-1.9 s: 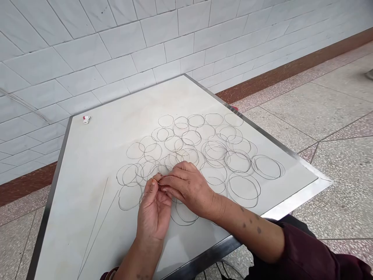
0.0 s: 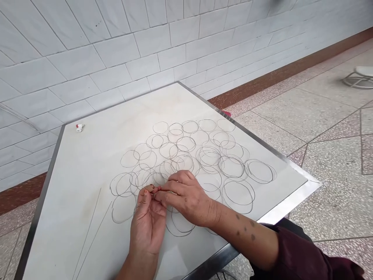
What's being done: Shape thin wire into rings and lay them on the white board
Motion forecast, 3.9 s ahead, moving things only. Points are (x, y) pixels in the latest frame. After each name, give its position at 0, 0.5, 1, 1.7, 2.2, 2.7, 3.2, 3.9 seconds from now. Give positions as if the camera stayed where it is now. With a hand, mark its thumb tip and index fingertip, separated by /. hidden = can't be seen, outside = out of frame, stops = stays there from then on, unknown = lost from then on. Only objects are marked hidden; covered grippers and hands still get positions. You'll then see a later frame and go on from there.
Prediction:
thin wire ring: (155, 192) (157, 188) (159, 190) (159, 192) (160, 192) (163, 189) (166, 188) (173, 199)
left hand: (149, 188)/(148, 190) (146, 187)/(143, 191) (146, 187)/(144, 189) (145, 188)/(143, 190) (151, 193)/(155, 195) (153, 188)/(153, 192) (159, 190)/(159, 194) (168, 192)/(172, 199)
right hand: (164, 195)/(156, 196) (171, 185)/(165, 191) (165, 191)/(168, 186) (164, 190)/(169, 191) (165, 188)/(164, 185) (173, 180)/(165, 176) (175, 178)/(168, 175) (173, 191)/(170, 193)

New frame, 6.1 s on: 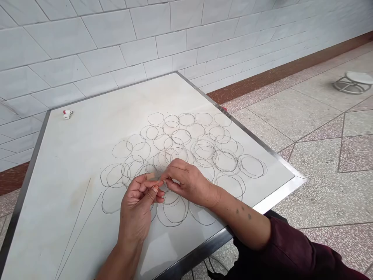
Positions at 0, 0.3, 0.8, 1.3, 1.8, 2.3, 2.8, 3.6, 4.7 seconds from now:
thin wire ring: (163, 191) (163, 190) (167, 195) (168, 193) (168, 194) (168, 194) (168, 191) (164, 182) (161, 176)
left hand: (159, 184)/(154, 181) (159, 184)/(155, 181) (156, 183)/(155, 176) (159, 184)/(157, 176) (160, 184)/(159, 176) (162, 188)/(159, 171) (160, 187)/(161, 172) (157, 183)/(151, 167) (147, 178)/(139, 166)
right hand: (167, 178)/(163, 183) (167, 179)/(163, 183) (164, 181)/(160, 185) (163, 185)/(159, 181) (163, 183)/(160, 185) (164, 185)/(163, 188) (166, 185)/(159, 190) (169, 163)/(165, 164) (170, 163)/(169, 171)

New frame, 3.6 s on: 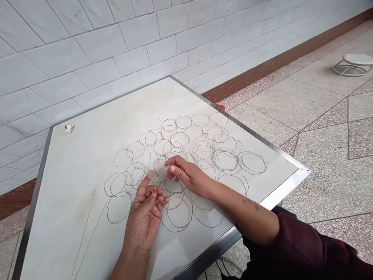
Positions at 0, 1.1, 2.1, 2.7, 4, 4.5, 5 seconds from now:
thin wire ring: (165, 187) (162, 182) (160, 176) (174, 195) (176, 200) (176, 201) (174, 196)
left hand: (158, 189)/(151, 174) (148, 186)/(140, 174) (150, 183)/(144, 175) (164, 192)/(161, 176) (167, 195)/(162, 176) (168, 197)/(162, 175) (166, 196)/(159, 174)
right hand: (168, 169)/(164, 169) (169, 169)/(169, 177) (170, 170)/(170, 176) (167, 187)/(164, 189) (169, 192)/(166, 190) (170, 189)/(167, 193) (171, 184)/(167, 185)

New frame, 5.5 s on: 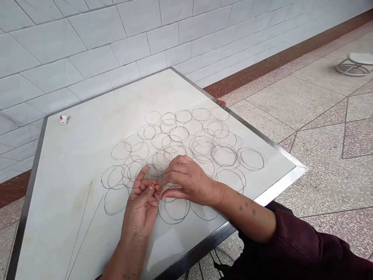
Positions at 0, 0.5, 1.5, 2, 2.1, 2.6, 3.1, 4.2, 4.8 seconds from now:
left hand: (156, 184)/(147, 168) (156, 185)/(148, 169) (153, 182)/(143, 171) (152, 183)/(141, 172) (152, 183)/(140, 172) (150, 183)/(139, 173) (151, 183)/(139, 173) (149, 179)/(141, 170) (148, 181)/(137, 173)
right hand: (160, 197)/(165, 185) (159, 191)/(160, 188) (157, 189)/(160, 188) (161, 185)/(159, 189) (161, 185)/(160, 189) (156, 187)/(158, 189) (155, 187)/(158, 186) (166, 166)/(166, 178) (163, 175)/(163, 180)

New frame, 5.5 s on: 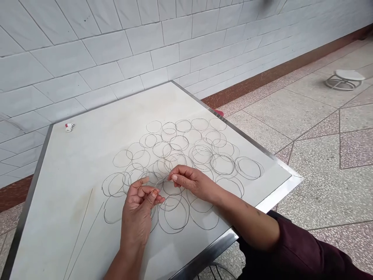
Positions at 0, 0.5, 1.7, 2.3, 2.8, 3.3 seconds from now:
thin wire ring: (166, 187) (176, 204) (175, 206) (174, 204) (173, 201) (173, 194)
left hand: (157, 189)/(148, 180) (169, 195)/(157, 174) (169, 193)/(160, 176) (167, 194)/(159, 177) (163, 194)/(157, 176) (163, 194)/(153, 174)
right hand: (171, 177)/(170, 182) (171, 198)/(166, 197) (172, 195)/(170, 200) (172, 193)/(171, 196) (174, 186)/(171, 190) (178, 178)/(174, 180)

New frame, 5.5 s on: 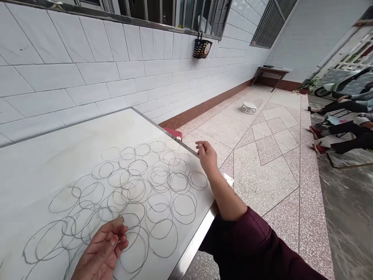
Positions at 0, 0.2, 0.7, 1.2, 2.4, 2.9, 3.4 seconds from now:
left hand: (118, 234)/(122, 225) (135, 245)/(141, 241) outside outside unknown
right hand: (200, 144)/(195, 144) (192, 157)/(187, 155) outside outside outside outside outside

